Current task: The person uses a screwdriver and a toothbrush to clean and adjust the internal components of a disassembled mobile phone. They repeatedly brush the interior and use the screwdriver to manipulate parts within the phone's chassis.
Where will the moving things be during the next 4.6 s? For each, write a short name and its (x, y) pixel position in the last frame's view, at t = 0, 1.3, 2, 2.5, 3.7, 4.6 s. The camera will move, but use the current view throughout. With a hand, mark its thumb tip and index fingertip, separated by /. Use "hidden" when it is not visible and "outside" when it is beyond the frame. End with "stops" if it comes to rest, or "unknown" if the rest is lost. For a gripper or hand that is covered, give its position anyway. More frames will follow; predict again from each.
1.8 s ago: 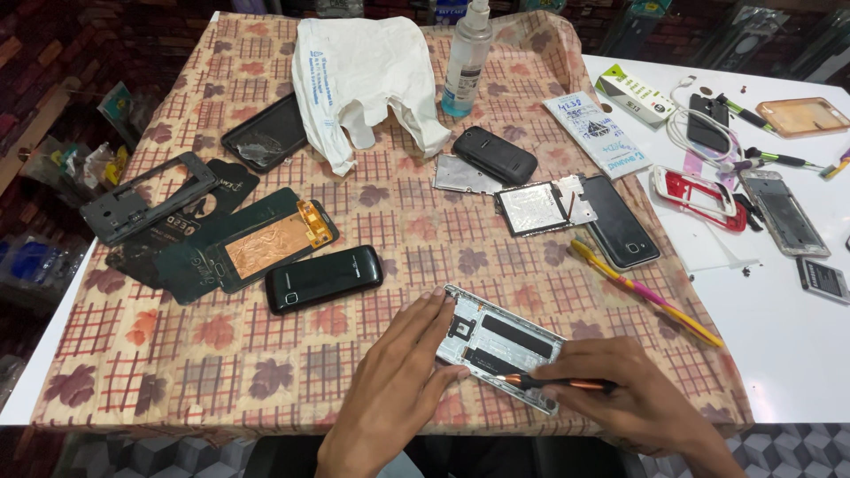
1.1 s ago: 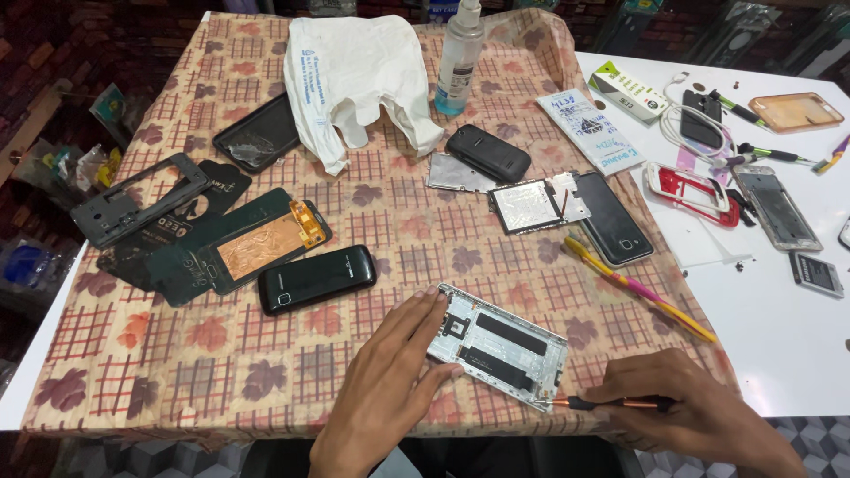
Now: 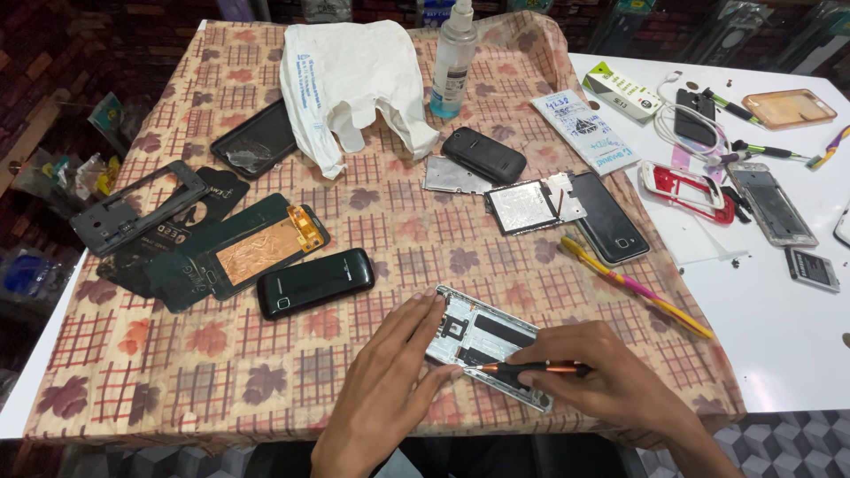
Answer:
white and silver phone chassis: (491, 345) (502, 355) (495, 344) (476, 322) (493, 335) (494, 335)
black and orange screwdriver: (529, 368) (628, 348) (610, 423) (560, 405) (539, 439) (543, 434)
left hand: (458, 368)/(435, 302) (455, 389)/(471, 331) (448, 389)/(467, 320) (472, 389)/(451, 326) (488, 397)/(479, 345) (489, 398)/(484, 348)
right hand: (529, 383)/(517, 357) (580, 362)/(603, 365) (597, 417)/(592, 412) (570, 418)/(563, 393) (542, 439)/(548, 424) (546, 431)/(551, 420)

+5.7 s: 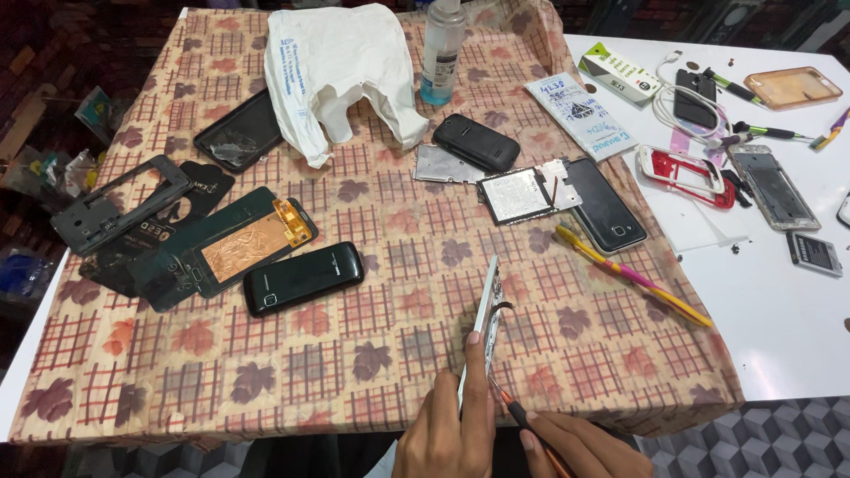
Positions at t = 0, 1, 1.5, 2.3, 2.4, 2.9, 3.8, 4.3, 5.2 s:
black and orange screwdriver: (529, 428) (530, 429) (527, 427) (537, 377) (536, 399) (537, 400) (538, 396) (532, 404) (534, 418)
right hand: (531, 424)/(540, 415) (535, 423)/(542, 416) (532, 417)/(539, 416) (534, 376)/(539, 370) (531, 389)/(534, 385) (532, 391)/(533, 388) (534, 388)/(534, 385) (532, 395)/(535, 392) (532, 404)/(534, 405)

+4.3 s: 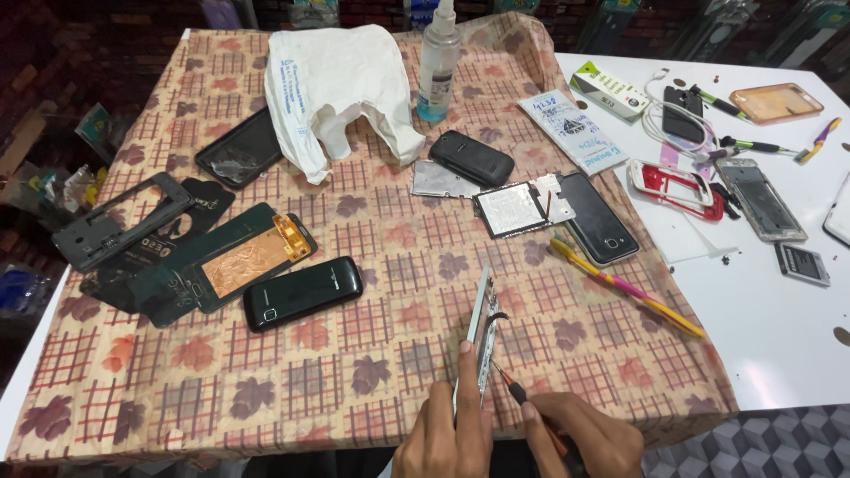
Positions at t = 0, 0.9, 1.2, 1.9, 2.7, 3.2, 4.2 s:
white and silver phone chassis: (479, 340) (479, 342) (480, 338) (480, 336) (478, 336) (458, 335) (453, 333)
black and orange screwdriver: (530, 410) (532, 425) (535, 390) (530, 426) (572, 399) (575, 333) (582, 336)
yellow and pink toothbrush: (626, 287) (626, 287) (626, 287) (626, 287) (626, 287) (626, 287) (608, 317)
left hand: (474, 399)/(465, 348) (476, 403)/(463, 349) (474, 405)/(465, 349) (473, 395)/(464, 346) (483, 408)/(459, 343) (475, 411)/(424, 323) (482, 410)/(458, 352)
right hand: (530, 401)/(533, 398) (530, 410)/(532, 412) (532, 386)/(536, 385) (527, 417)/(531, 419) (564, 395)/(567, 380) (583, 350)/(583, 324) (603, 334)/(597, 304)

